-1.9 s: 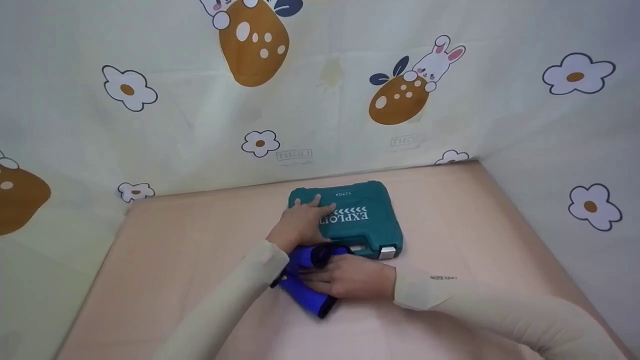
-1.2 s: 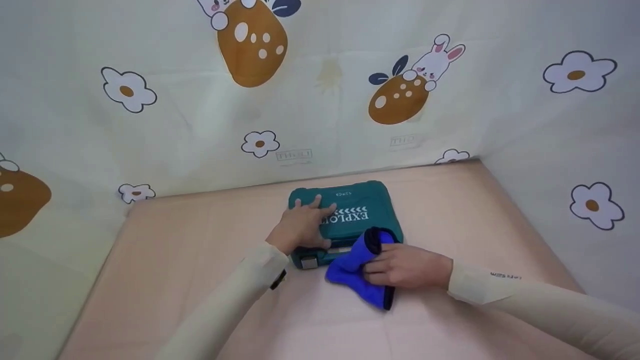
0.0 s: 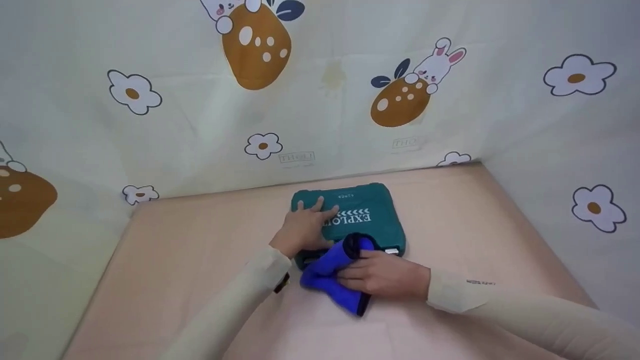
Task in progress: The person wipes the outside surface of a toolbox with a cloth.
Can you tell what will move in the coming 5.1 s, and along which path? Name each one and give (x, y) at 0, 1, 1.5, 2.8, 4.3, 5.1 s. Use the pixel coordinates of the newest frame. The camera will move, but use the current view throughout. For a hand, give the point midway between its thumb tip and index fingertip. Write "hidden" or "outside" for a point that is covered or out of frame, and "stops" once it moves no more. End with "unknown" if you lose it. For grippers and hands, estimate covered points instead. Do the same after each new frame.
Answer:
blue cloth with black trim: (342, 273) (399, 264) (361, 265) (308, 280) (341, 273) (394, 203)
left hand: (333, 227) (333, 228) (333, 227) (334, 226) (333, 227) (340, 239)
right hand: (343, 288) (402, 278) (363, 281) (302, 294) (344, 285) (404, 208)

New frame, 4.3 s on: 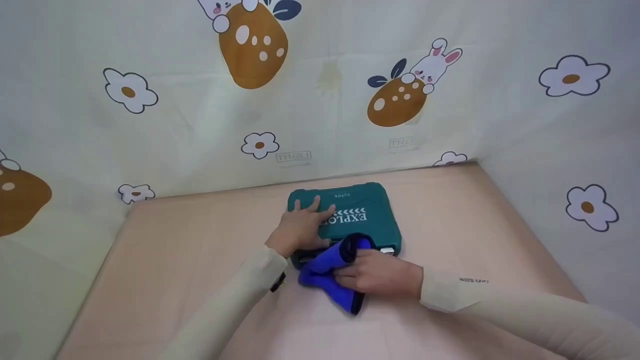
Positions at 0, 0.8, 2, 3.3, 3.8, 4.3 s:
blue cloth with black trim: (337, 272) (390, 202) (324, 190) (278, 185) (276, 191) (274, 207)
left hand: (330, 226) (336, 238) (319, 188) (276, 191) (270, 198) (270, 217)
right hand: (340, 284) (400, 207) (317, 208) (354, 215) stops

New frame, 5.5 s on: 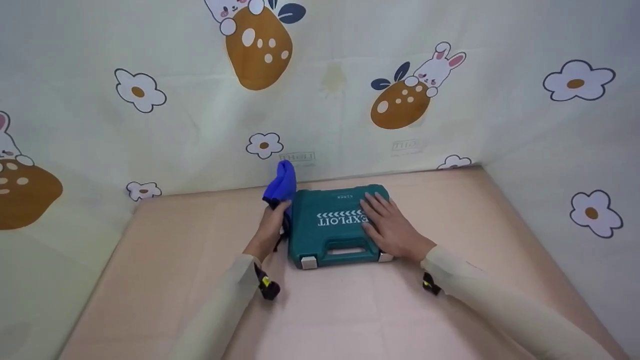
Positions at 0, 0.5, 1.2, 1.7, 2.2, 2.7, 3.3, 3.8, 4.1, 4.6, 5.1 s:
blue cloth with black trim: (281, 192) (279, 193) (275, 215) (274, 220) (273, 235) (269, 233) (334, 222) (354, 217) (357, 220) (376, 205) (408, 199)
left hand: (279, 203) (278, 204) (272, 226) (271, 232) (269, 242) (263, 233) (315, 207) (335, 202) (337, 205) (333, 219) (352, 265)

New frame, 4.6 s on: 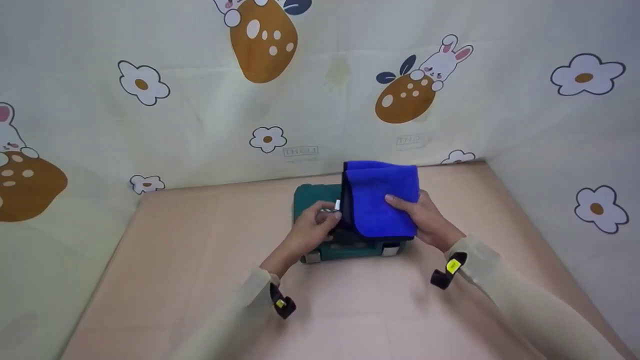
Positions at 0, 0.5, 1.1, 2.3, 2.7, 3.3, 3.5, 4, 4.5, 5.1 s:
teal plastic toolbox: (349, 220) (349, 220) (347, 222) (346, 196) (346, 193) (341, 224) (343, 233) stops
blue cloth with black trim: (380, 200) (412, 194) (421, 192) (428, 195) (429, 197) (423, 197) (420, 197) (412, 200) (405, 201) (383, 228)
left hand: (337, 214) (356, 259) (355, 258) (353, 169) (350, 162) (339, 191) (337, 199) (337, 203) (339, 207) (350, 257)
right hand: (384, 190) (418, 187) (428, 186) (429, 189) (430, 191) (424, 191) (421, 192) (410, 197) (399, 202) (379, 249)

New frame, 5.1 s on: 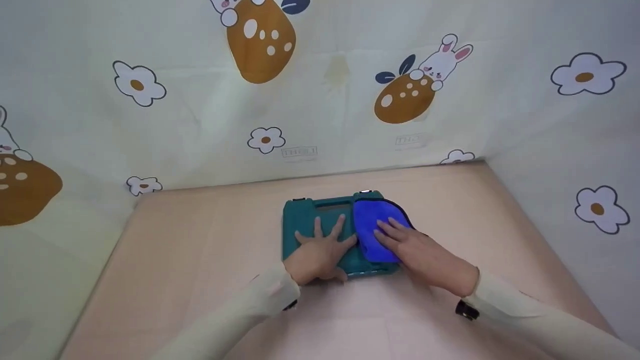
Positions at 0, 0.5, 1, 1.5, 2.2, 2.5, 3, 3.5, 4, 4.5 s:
blue cloth with black trim: (383, 229) (387, 223) (429, 166) (374, 204) (373, 216) (372, 211) (366, 200) (364, 191) (365, 194) (366, 206)
right hand: (379, 251) (395, 229) (430, 162) (377, 210) (370, 233) (370, 227) (361, 212) (357, 202) (358, 208) (361, 222)

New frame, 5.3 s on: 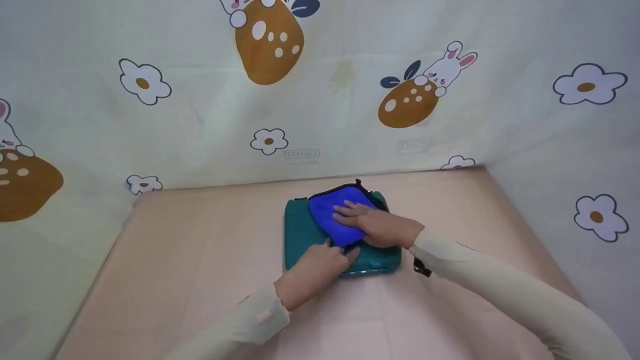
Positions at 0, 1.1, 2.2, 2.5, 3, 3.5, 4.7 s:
blue cloth with black trim: (344, 213) (303, 208) (303, 210) (305, 213) (305, 215) (305, 218) (319, 254)
left hand: (348, 263) (346, 265) (327, 261) (324, 251) (314, 247) (292, 260) (295, 257)
right hand: (340, 228) (297, 222) (292, 225) (295, 229) (302, 235) (300, 234) (320, 271)

